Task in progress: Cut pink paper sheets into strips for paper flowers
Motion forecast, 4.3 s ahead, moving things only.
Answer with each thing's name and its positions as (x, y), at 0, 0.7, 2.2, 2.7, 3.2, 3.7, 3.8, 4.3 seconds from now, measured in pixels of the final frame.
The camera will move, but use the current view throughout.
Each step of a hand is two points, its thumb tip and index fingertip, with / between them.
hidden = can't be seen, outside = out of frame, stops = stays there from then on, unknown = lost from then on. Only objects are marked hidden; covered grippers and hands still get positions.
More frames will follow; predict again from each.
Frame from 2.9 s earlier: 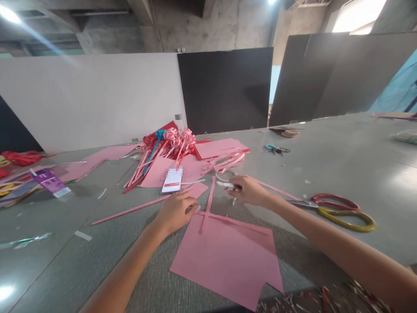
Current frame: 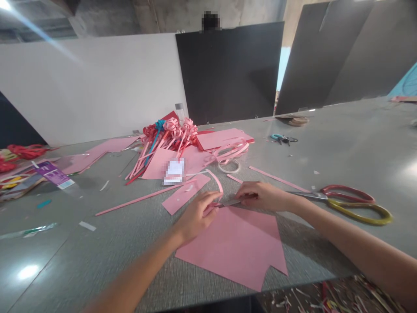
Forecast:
notched pink paper sheet: (233, 245) (230, 240) (227, 237) (237, 240) (234, 248) stops
left hand: (218, 209)/(225, 195) (201, 204)/(200, 204) (182, 196)/(188, 190) (221, 222)/(213, 204) (220, 226)/(222, 204) (222, 230)/(223, 208) stops

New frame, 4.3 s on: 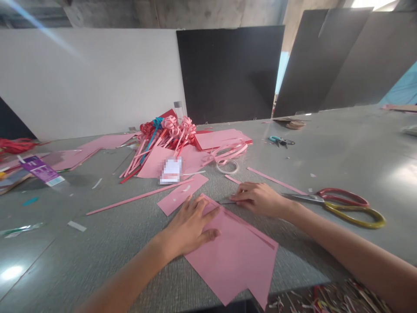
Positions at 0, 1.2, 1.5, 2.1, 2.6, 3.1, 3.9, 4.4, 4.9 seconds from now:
notched pink paper sheet: (231, 250) (231, 250) (231, 251) (232, 251) (233, 242) (227, 238) (224, 237) (223, 238) (217, 222)
slim utility knife: (228, 202) (224, 199) (222, 198) (216, 195) (211, 181) (209, 185) (208, 190) stops
bunch of curled pink paper strips: (228, 155) (228, 155) (228, 155) (228, 155) (228, 155) (228, 155) (228, 155) (228, 155) (211, 153)
left hand: (222, 234)/(222, 209) (222, 234)/(220, 209) (222, 235)/(219, 209) (222, 235)/(220, 209) (218, 223)/(217, 202) (207, 202)/(211, 202) (192, 191)/(190, 177) (192, 190)/(191, 173) (207, 166)/(209, 156)
right hand: (238, 202)/(229, 201) (235, 199)/(226, 199) (232, 198)/(223, 197) (225, 195)/(217, 194) (212, 191)/(211, 182) (213, 193)/(211, 185) (215, 194)/(209, 186) (215, 194)/(208, 180) (214, 194)/(207, 177)

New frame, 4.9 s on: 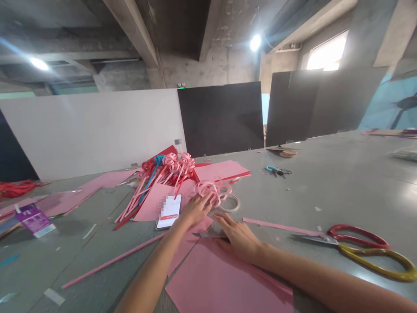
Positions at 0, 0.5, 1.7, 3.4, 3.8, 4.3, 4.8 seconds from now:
notched pink paper sheet: (225, 280) (229, 292) (227, 289) outside (245, 295) (242, 295) (256, 304)
slim utility knife: (214, 235) (209, 234) (210, 235) (202, 237) (223, 220) (242, 204) (236, 244)
left hand: (209, 204)/(211, 193) (211, 207)/(213, 198) (210, 203)/(211, 194) (235, 257)/(246, 244) (208, 246)/(211, 240) (207, 248)/(212, 245) (244, 310)/(247, 271)
right hand: (218, 240)/(210, 219) (220, 240)/(211, 235) (220, 240)/(212, 237) (223, 241)/(216, 240) (220, 237)/(220, 228) (242, 209)/(238, 206) (244, 245)/(236, 234)

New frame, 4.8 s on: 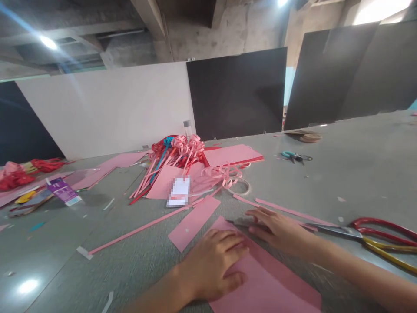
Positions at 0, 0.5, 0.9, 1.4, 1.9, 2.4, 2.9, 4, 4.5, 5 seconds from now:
notched pink paper sheet: (261, 280) (219, 253) (221, 229) (224, 221) (223, 223) (225, 227) (225, 226) (220, 224) (226, 227) (219, 232)
slim utility knife: (244, 224) (245, 206) stops
left hand: (249, 283)/(253, 250) (256, 306)/(248, 283) (253, 293)/(246, 267) (232, 244)/(228, 249) (221, 240)/(217, 247) (221, 241)/(213, 254) (219, 244)/(215, 254) (233, 252)/(243, 251) (222, 249)/(240, 251) (244, 270)/(246, 251)
right hand: (252, 226)/(244, 216) (251, 252)/(234, 250) (256, 286)/(247, 253) (255, 242)/(258, 250) (252, 237)/(253, 241) (255, 242)/(262, 244) (253, 243)/(259, 244) (258, 246)/(249, 255) (292, 228)/(282, 241) (255, 251)/(249, 252)

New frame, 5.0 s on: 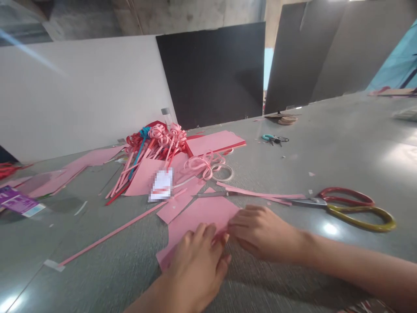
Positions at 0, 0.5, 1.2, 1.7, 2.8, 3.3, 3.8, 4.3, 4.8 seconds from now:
notched pink paper sheet: (202, 222) (221, 269) (222, 258) (221, 266) (222, 280) (223, 289) (234, 283) (230, 278) (227, 273)
narrow pink paper strip: (257, 196) (257, 196) (257, 196) (257, 196) outside outside (86, 273) (229, 189) (241, 189)
left hand: (226, 254)/(229, 236) (223, 243)/(229, 254) (217, 232)/(221, 213) (222, 237)/(222, 213) (217, 236)/(219, 214) (218, 229)/(222, 213) (218, 241)/(217, 217) (221, 236)/(220, 214) (220, 234)/(220, 211)
right hand: (236, 234)/(232, 236) (230, 231)/(227, 237) (227, 226)/(218, 224) (192, 228)/(179, 214) (128, 257)/(119, 260) (103, 269)/(96, 269) (138, 235)/(138, 236) (258, 191)/(252, 192) (335, 215)/(322, 190)

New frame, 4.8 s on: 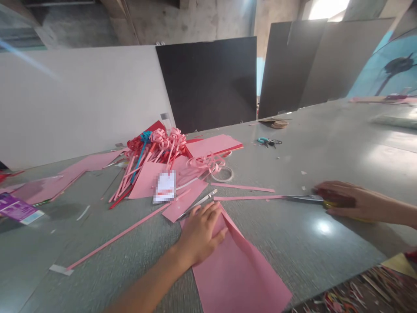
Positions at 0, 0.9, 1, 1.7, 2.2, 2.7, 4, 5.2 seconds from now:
notched pink paper sheet: (235, 265) (237, 263) (238, 263) (225, 255) (215, 264) (216, 266) (213, 266) (212, 257)
large scissors with red and yellow handles: (332, 202) (250, 186) (250, 182) (253, 183) stops
left hand: (226, 230)/(224, 208) (227, 230)/(224, 209) (227, 230)/(226, 210) (226, 232)/(227, 210) (220, 232)/(227, 212) (223, 229)/(226, 209) (223, 232)/(227, 212) (217, 217)/(217, 201)
right hand: (327, 208)/(315, 187) (243, 193)/(242, 179) (243, 187)/(243, 176) (251, 247)/(230, 232) (259, 287)/(226, 248) (270, 289)/(226, 236) (282, 304)/(232, 260) (278, 312)/(232, 260)

